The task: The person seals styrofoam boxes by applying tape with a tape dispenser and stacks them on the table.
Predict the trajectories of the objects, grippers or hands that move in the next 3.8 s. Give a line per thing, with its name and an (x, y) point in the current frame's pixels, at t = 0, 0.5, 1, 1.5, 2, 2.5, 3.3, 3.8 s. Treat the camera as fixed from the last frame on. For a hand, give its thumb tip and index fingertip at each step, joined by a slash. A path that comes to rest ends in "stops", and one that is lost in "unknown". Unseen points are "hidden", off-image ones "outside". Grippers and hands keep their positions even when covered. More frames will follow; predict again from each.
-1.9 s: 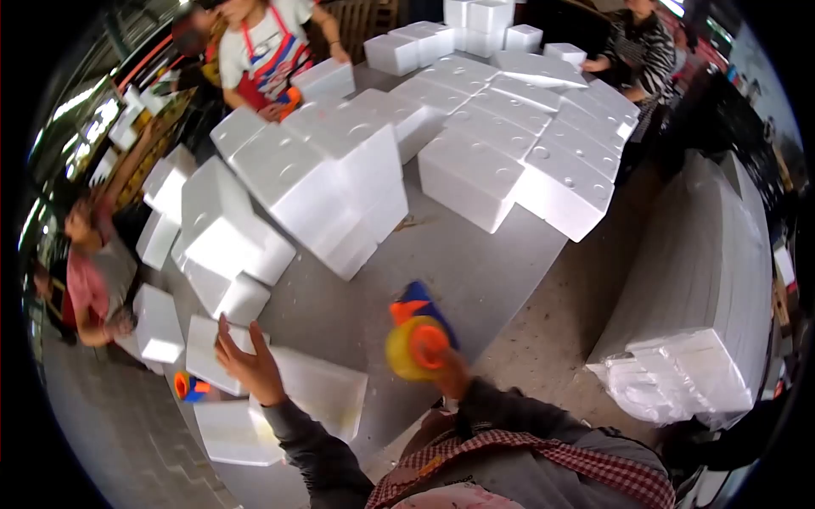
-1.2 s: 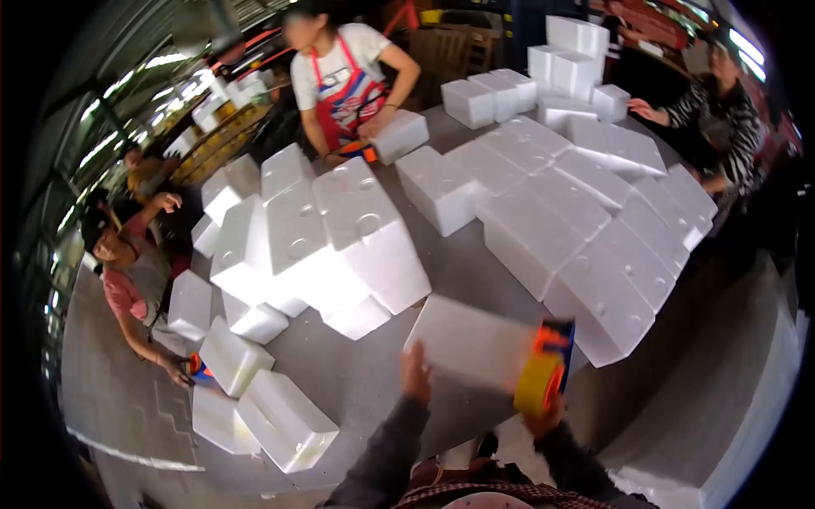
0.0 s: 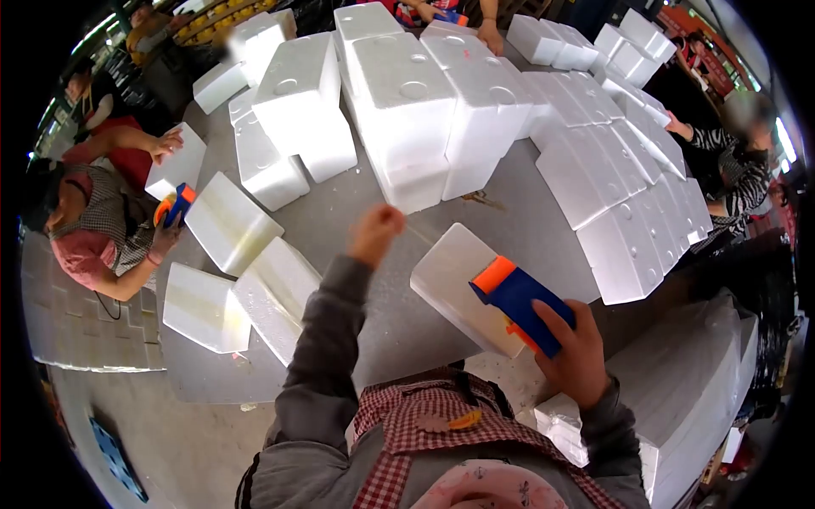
blue and orange tape dispenser: (522, 305) (567, 356) (530, 347) (504, 380) (461, 388) (502, 312) (542, 360) (565, 297)
white styrofoam box: (466, 282) (496, 291) (519, 248) (502, 278) (481, 290) (471, 263) (472, 305) (508, 250)
left hand: (415, 235)/(416, 239) (477, 315)/(485, 267) (513, 229)/(524, 206) (494, 302)/(487, 275) (499, 297)/(501, 270) (459, 266)/(477, 271) (411, 277)/(421, 264) (485, 236)/(477, 209)
right hand: (540, 344)/(534, 305) (577, 389)/(581, 358) (537, 346)/(556, 328) (515, 382)/(531, 357) (469, 400)/(469, 369) (517, 356)/(524, 323) (546, 386)/(555, 361) (568, 324)/(576, 299)

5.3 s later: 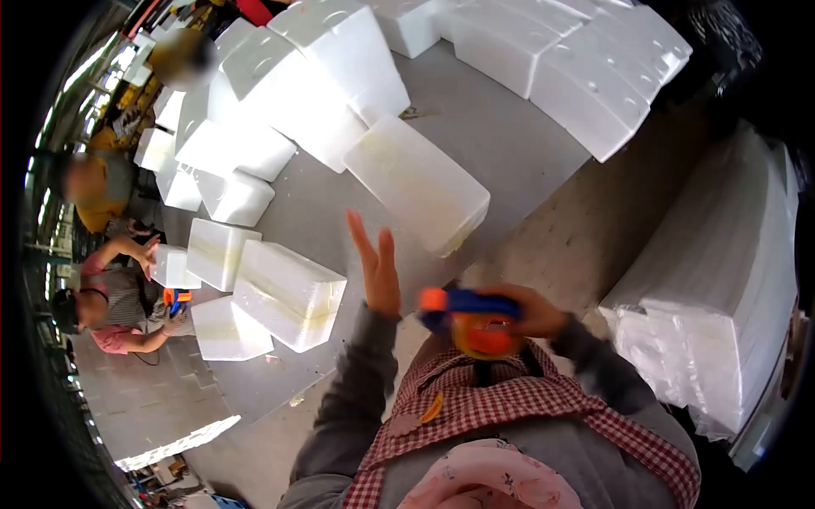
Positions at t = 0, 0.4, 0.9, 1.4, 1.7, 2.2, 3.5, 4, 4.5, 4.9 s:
blue and orange tape dispenser: (474, 321) (481, 182) (418, 183) (295, 275) (406, 107) (470, 21) (451, 169) (492, 170) (523, 157) (494, 190)
white styrofoam box: (418, 186) (378, 197) (357, 223) (273, 294) (281, 289) stops
white styrofoam box with red mark: (346, 48) (346, 48) (346, 48) (346, 48) (346, 48) (381, 44) (382, 212) (426, 200) (439, 148) (427, 178)
taped white styrofoam box: (289, 295) (289, 295) (280, 290) (238, 329) stops
left hand: (391, 233)/(367, 214) (414, 210)/(369, 203) (322, 330)/(280, 309) (247, 378)/(241, 354) (270, 186)/(258, 170) (449, 95)/(406, 94) (337, 234)/(346, 237) (433, 246)/(401, 203) (436, 130)/(422, 98) (435, 199)/(415, 163)
right hand: (503, 319)/(486, 281) (505, 200)/(471, 185) (444, 190)/(422, 190) (320, 295)/(310, 278) (428, 120)/(397, 106) (495, 35)/(466, 28) (507, 188)/(448, 160) (562, 173)/(510, 146) (545, 174)/(538, 143) (503, 203)/(516, 182)

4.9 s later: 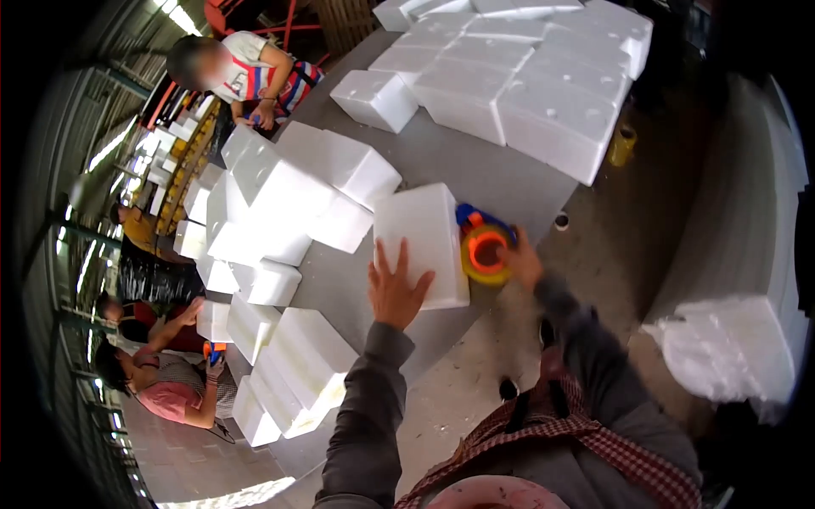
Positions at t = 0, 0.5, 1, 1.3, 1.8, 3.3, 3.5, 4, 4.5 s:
blue and orange tape dispenser: (485, 244) (523, 311) (484, 367) (436, 313) (439, 286) (505, 378) (474, 371) (366, 296) (301, 136)
white styrofoam box with red mark: (420, 247) (430, 274) (429, 264) (429, 264) (437, 270) (431, 259) (436, 255) (338, 336) (262, 396)
white styrofoam box: (283, 193) (283, 193) (283, 193) (283, 193) (283, 193) (283, 193) (283, 193) (283, 193) (273, 175)
left hand: (424, 265)/(400, 237) (457, 280)/(446, 251) (411, 315)/(419, 319) (383, 284)/(395, 285) (384, 270)/(375, 243) (459, 249)/(439, 222) (411, 262)/(381, 238) (261, 329)/(253, 337) (250, 203)/(260, 195)
right hand: (495, 255)/(506, 231) (533, 341)/(545, 312) (504, 393)/(495, 362) (478, 348)/(456, 314) (482, 325)/(451, 287) (510, 383)/(515, 343) (512, 373)/(493, 339) (381, 313)/(363, 305) (322, 131)/(307, 133)

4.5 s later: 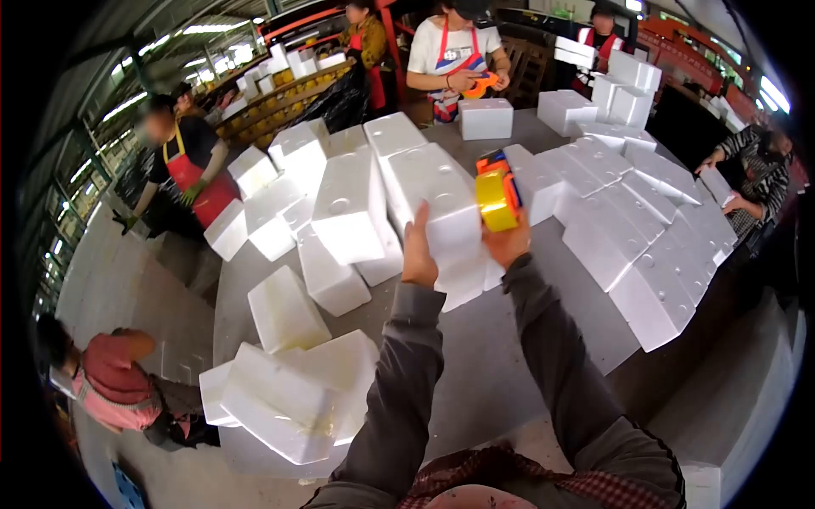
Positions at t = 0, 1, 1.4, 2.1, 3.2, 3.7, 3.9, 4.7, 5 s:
blue and orange tape dispenser: (498, 192) (579, 392) (556, 379) (603, 362) (516, 448) (564, 396) (553, 367) (611, 374) (587, 366)
white styrofoam box: (439, 201) (512, 369) (512, 369) (567, 330) (544, 370) (540, 349) (517, 357) (571, 321) (569, 339)
left hand: (417, 218)/(420, 212) (539, 382)/(553, 383) (463, 356)/(460, 356) (559, 318)/(573, 293) (555, 382)/(562, 358) (517, 346)/(526, 348) (473, 322)/(474, 323) (562, 305)/(559, 282) (563, 361)/(561, 334)
right hand: (524, 206)/(501, 193) (600, 418)/(604, 385) (584, 398)/(568, 369) (607, 380)/(620, 353) (524, 464)/(539, 437) (565, 435)/(580, 406) (565, 401)/(563, 367) (603, 400)/(615, 382) (587, 383)/(598, 367)

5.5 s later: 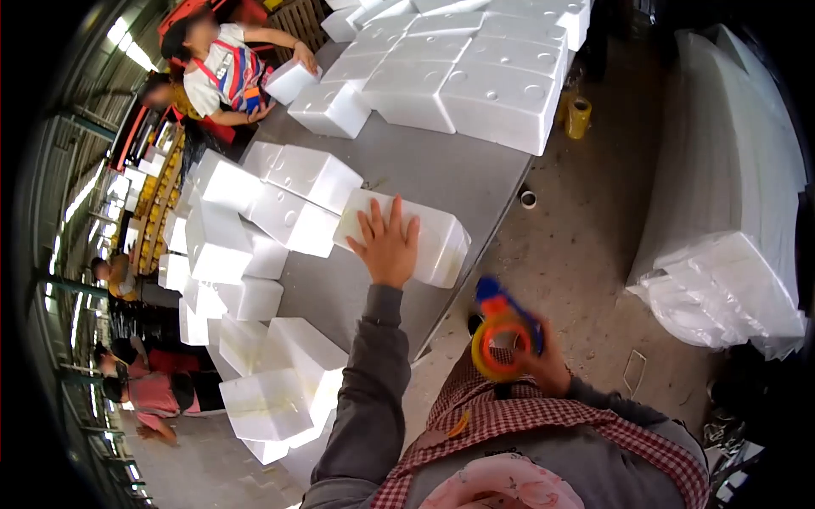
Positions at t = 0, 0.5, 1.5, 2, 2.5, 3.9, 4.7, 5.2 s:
blue and orange tape dispenser: (504, 331) (509, 200) (327, 270) (356, 143) (356, 203) (379, 245) (487, 191) (465, 288)
white styrofoam box: (404, 238) (414, 228) (263, 381) stops
white styrofoam box: (293, 221) (293, 221) (293, 221) (292, 221) (313, 230) (347, 256) (391, 186) (387, 224)
left hand: (414, 222)/(394, 198) (370, 245)/(347, 237) (258, 397)/(234, 386) (290, 227)/(294, 226) (265, 256)/(281, 238) (377, 286)/(377, 290) (384, 186)/(386, 161) (397, 247)/(378, 221)
right hand: (511, 337)/(521, 301) (529, 229)/(499, 211) (345, 274)/(334, 269) (368, 149)/(356, 147) (367, 207)/(355, 204) (424, 247)/(377, 237) (503, 219)/(505, 186) (467, 304)/(485, 276)

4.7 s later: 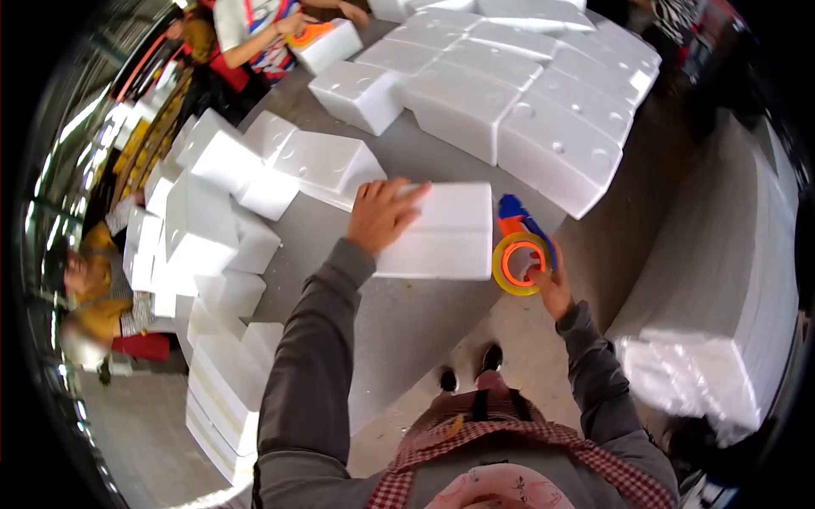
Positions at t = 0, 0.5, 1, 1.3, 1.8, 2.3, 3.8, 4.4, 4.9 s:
blue and orange tape dispenser: (522, 249) (475, 345) (448, 420) (448, 394) (375, 310) (501, 333) (541, 308) (402, 128) (493, 203)
white styrofoam box: (430, 230) (415, 272) (396, 314) (385, 311) (407, 289) (407, 297) (301, 318) stops
white styrofoam box: (330, 168) (330, 168) (330, 168) (330, 168) (330, 168) (330, 168) (330, 168) (330, 168) (419, 248)
left hand: (416, 221)/(427, 194) (416, 294)/(400, 260) (433, 304)/(433, 275) (390, 348)/(390, 348) (344, 273)/(348, 273) (334, 313)/(344, 290) (330, 306)/(316, 290) (299, 209)/(283, 201) (401, 277)/(417, 276)
right hand: (531, 284)/(542, 249) (473, 362)/(498, 338) (456, 424)/(470, 389) (468, 420)/(458, 399) (417, 338)/(376, 306) (518, 359)/(518, 332) (553, 333)/(524, 308) (414, 147)/(402, 137) (516, 208)/(491, 204)

